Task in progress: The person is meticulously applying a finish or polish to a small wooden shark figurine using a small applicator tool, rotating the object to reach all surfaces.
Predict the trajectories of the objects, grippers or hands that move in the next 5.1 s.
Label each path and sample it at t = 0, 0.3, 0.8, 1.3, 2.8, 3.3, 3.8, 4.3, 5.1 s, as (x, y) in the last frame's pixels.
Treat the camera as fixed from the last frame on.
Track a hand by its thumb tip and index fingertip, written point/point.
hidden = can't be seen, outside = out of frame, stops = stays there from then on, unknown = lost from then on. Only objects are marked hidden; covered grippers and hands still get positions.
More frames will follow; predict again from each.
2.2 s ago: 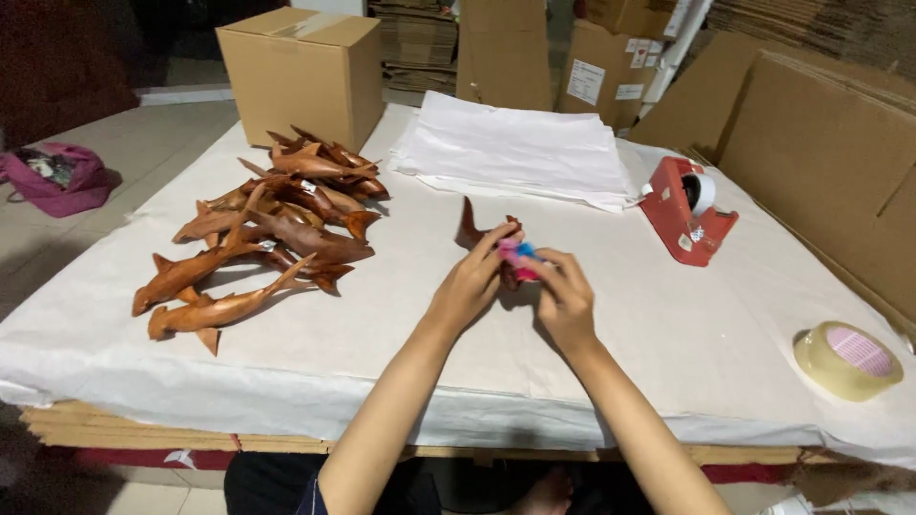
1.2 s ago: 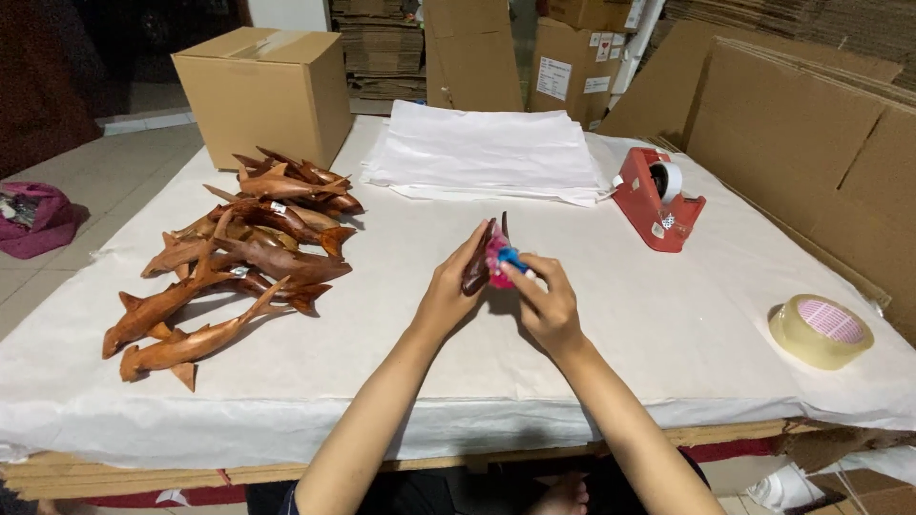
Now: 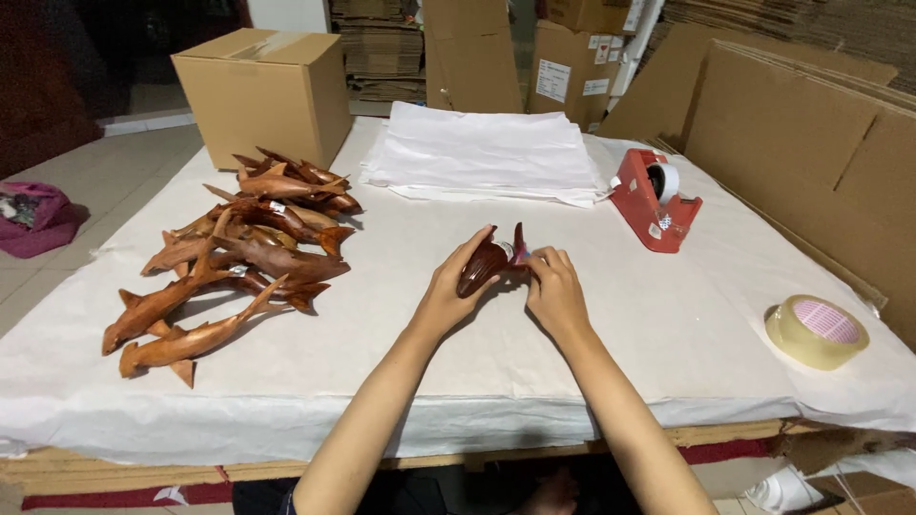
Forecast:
dark wooden whale-like shark figurine: (487, 263) (475, 247) (470, 277) (468, 272) (462, 265) (478, 284) (492, 291) (491, 283) (472, 261)
small pink, blue and orange cloth: (522, 256) (552, 235) (501, 246) (494, 277) (550, 231) (524, 236) (532, 245) (527, 244) (525, 254)
left hand: (499, 278)/(491, 223) (482, 248)/(466, 233) (480, 243)/(491, 273) (469, 237)/(482, 259) (460, 237)/(476, 249) (486, 266)/(497, 267) (501, 290)/(500, 285) (510, 319)/(496, 267) (463, 283)/(464, 237)
right hand: (536, 273)/(520, 266) (563, 247)/(556, 229) (511, 268)/(498, 244) (510, 283)/(487, 282) (560, 244)/(561, 222) (531, 262)/(523, 239) (550, 257)/(538, 244) (552, 248)/(541, 236) (523, 257)/(525, 248)

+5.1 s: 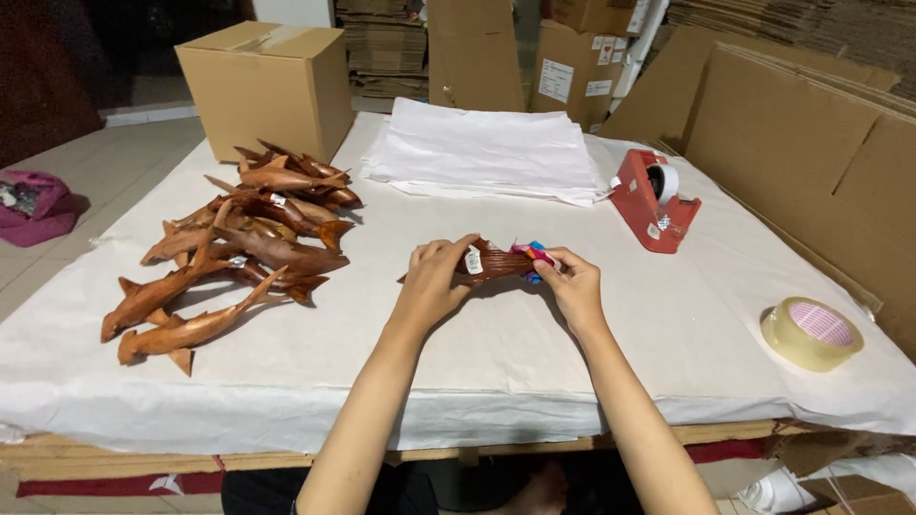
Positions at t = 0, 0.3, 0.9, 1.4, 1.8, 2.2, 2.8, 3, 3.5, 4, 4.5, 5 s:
dark wooden whale-like shark figurine: (482, 263) (468, 265) (475, 257) (439, 229) (465, 255) (470, 281) (453, 248) (463, 262) (484, 276) (471, 251) (484, 272) (484, 283)
small pink, blue and orange cloth: (535, 257) (519, 257) (523, 282) (552, 241) (565, 227) (501, 236) (546, 229) (514, 244) (558, 240) (564, 245) (521, 242) (534, 267)
left hand: (473, 285)/(476, 239) (446, 281)/(468, 232) (460, 258)/(477, 227) (460, 242)/(425, 212) (465, 233)/(475, 255) (490, 254)/(497, 264) (445, 226)/(471, 246) (462, 231)/(490, 259) (490, 255)/(490, 284) (483, 238)/(479, 245) (505, 274)/(494, 249) (505, 290)/(499, 270)
right hand: (533, 260)/(535, 251) (531, 251)/(519, 255) (509, 274)/(511, 276) (566, 243)/(563, 224) (573, 241)/(577, 218) (510, 256)/(496, 236) (552, 241)/(550, 220) (526, 254)/(508, 244) (559, 244)/(555, 227) (575, 244)/(571, 232) (517, 265)/(517, 240) (542, 244)/(534, 272)

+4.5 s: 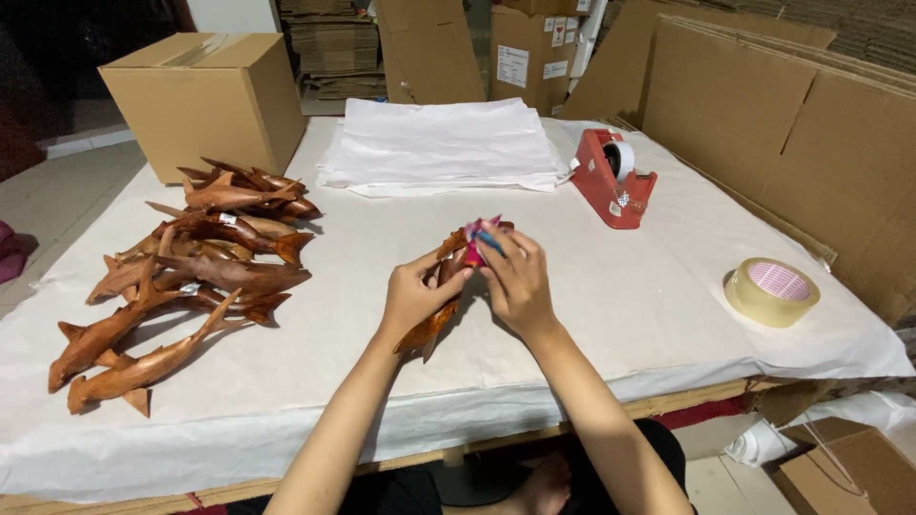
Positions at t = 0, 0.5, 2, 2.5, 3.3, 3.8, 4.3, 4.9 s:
dark wooden whale-like shark figurine: (448, 276) (451, 287) (460, 262) (455, 271) (454, 266) (467, 257) (446, 262) (455, 267)
small pink, blue and orange cloth: (481, 242) (500, 264) (510, 227) (487, 242) (495, 240) (527, 255) (527, 238) (498, 237)
left hand: (471, 276)/(457, 251) (472, 292)/(465, 272) (438, 250)/(451, 256) (439, 245)/(453, 264) (413, 234)/(447, 262) (448, 248)/(450, 249) (431, 250)/(400, 236) (427, 279)/(425, 271)
right hand: (480, 266)/(477, 241) (506, 240)/(501, 269) (504, 243)/(505, 222) (481, 258)/(485, 239) (498, 253)/(494, 242) (531, 252)/(536, 256) (534, 236)/(536, 214) (513, 247)/(498, 219)

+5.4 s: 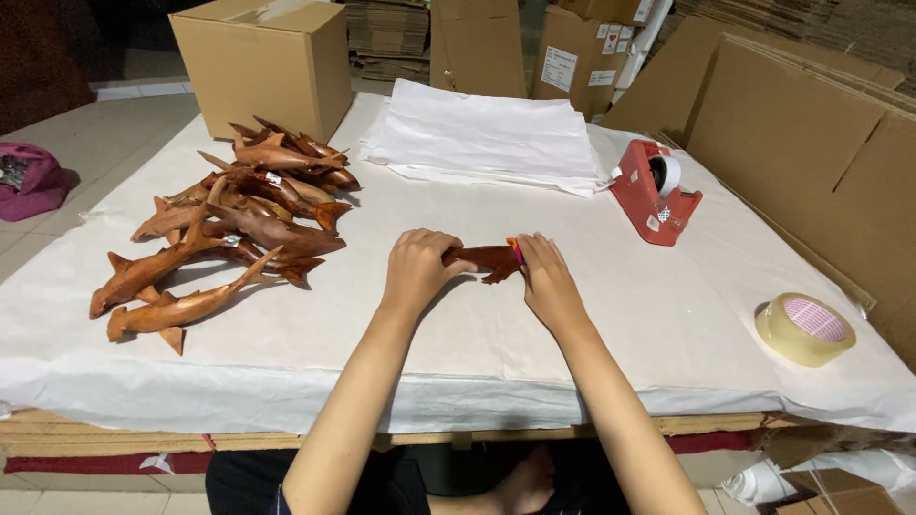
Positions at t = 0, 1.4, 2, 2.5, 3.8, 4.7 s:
dark wooden whale-like shark figurine: (482, 257) (503, 252) (521, 247) (522, 253) (473, 238) (467, 239)
small pink, blue and orange cloth: (517, 253) (512, 240) (544, 241) (545, 256) (533, 252) (535, 254)
left hand: (466, 265)/(458, 247) (491, 259)/(476, 213) (496, 274)/(509, 233) (495, 276)/(510, 235) (457, 241)/(477, 224) (445, 240)/(470, 223)
right hand: (522, 268)/(516, 240) (513, 253)/(507, 240) (562, 240)/(573, 234) (555, 244)/(562, 235) (572, 231)/(540, 259) (520, 251)/(523, 242)

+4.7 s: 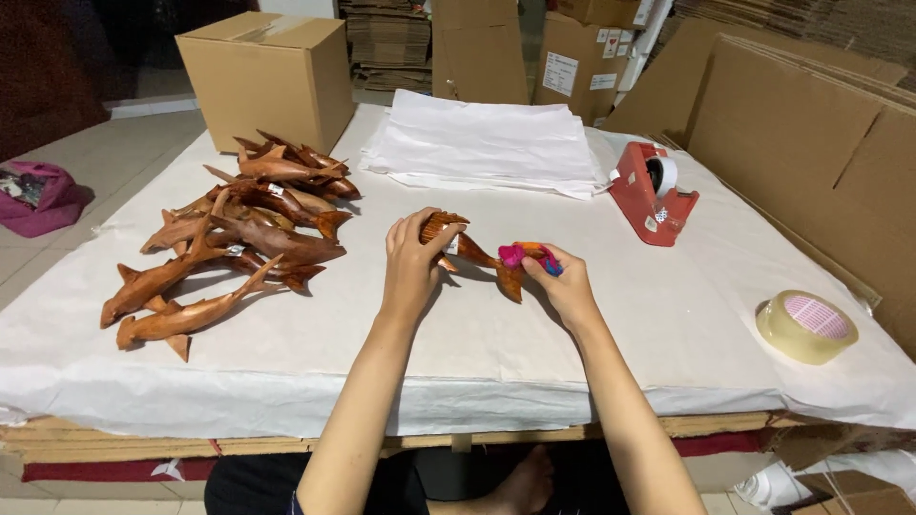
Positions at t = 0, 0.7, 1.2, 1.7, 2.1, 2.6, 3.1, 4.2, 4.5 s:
dark wooden whale-like shark figurine: (461, 245) (474, 244) (485, 249) (479, 247) (478, 250) (477, 256) (499, 263) (472, 249) (472, 246)
small pink, blue and orange cloth: (530, 257) (514, 266) (532, 256) (568, 248) (536, 251) (541, 257) (566, 254) (521, 236) (547, 251)
left hand: (440, 246)/(463, 229) (446, 257)/(471, 227) (461, 250)/(484, 234) (455, 249)/(476, 230) (450, 261)/(477, 234) (450, 271)/(475, 241) (474, 284)/(494, 249) (468, 268)/(465, 239) (462, 263)/(458, 235)
right hand: (514, 255)/(517, 246) (506, 264)/(499, 244) (524, 250)/(530, 252) (588, 228)/(572, 223) (529, 263)/(529, 234) (518, 251)/(525, 251) (565, 229)/(555, 255) (524, 252)/(517, 230) (548, 256)/(545, 241)

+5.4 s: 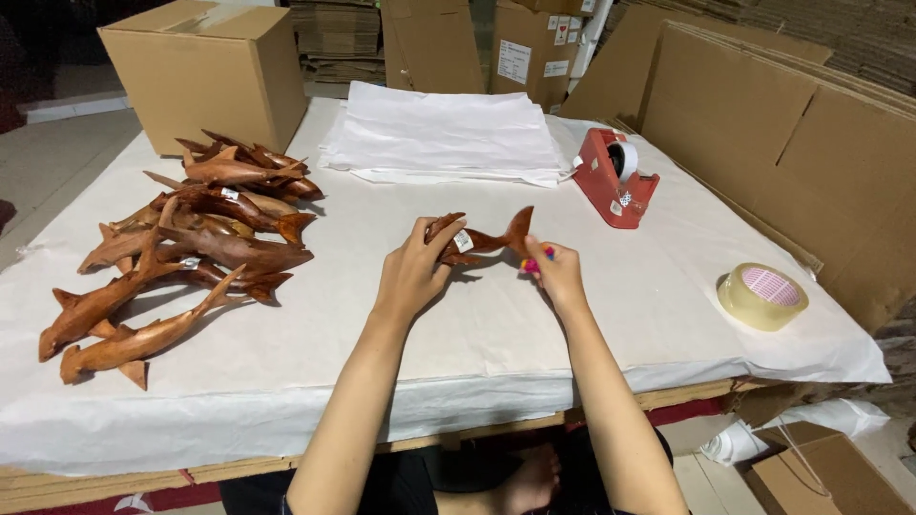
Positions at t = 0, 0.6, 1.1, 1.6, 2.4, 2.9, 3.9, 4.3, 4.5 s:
dark wooden whale-like shark figurine: (471, 242) (470, 260) (477, 262) (471, 260) (472, 260) (472, 262) (475, 258) (481, 266) (463, 269)
small pink, blue and orange cloth: (537, 260) (490, 246) (488, 244) (486, 248) (485, 244) (488, 259) (501, 249) (528, 246) (476, 270)
left hand: (444, 261)/(461, 224) (485, 288)/(471, 240) (479, 286)/(472, 229) (470, 285)/(465, 245) (481, 284)/(469, 229) (483, 284)/(467, 248) (485, 284)/(465, 252) (486, 289)/(466, 255) (474, 286)/(464, 256)
right hand: (526, 236)/(527, 262) (503, 282)/(488, 230) (495, 254)/(489, 243) (499, 264)/(486, 239) (483, 270)/(488, 250) (472, 278)/(482, 253) (490, 257)/(497, 243) (516, 254)/(525, 244) (478, 287)/(475, 254)

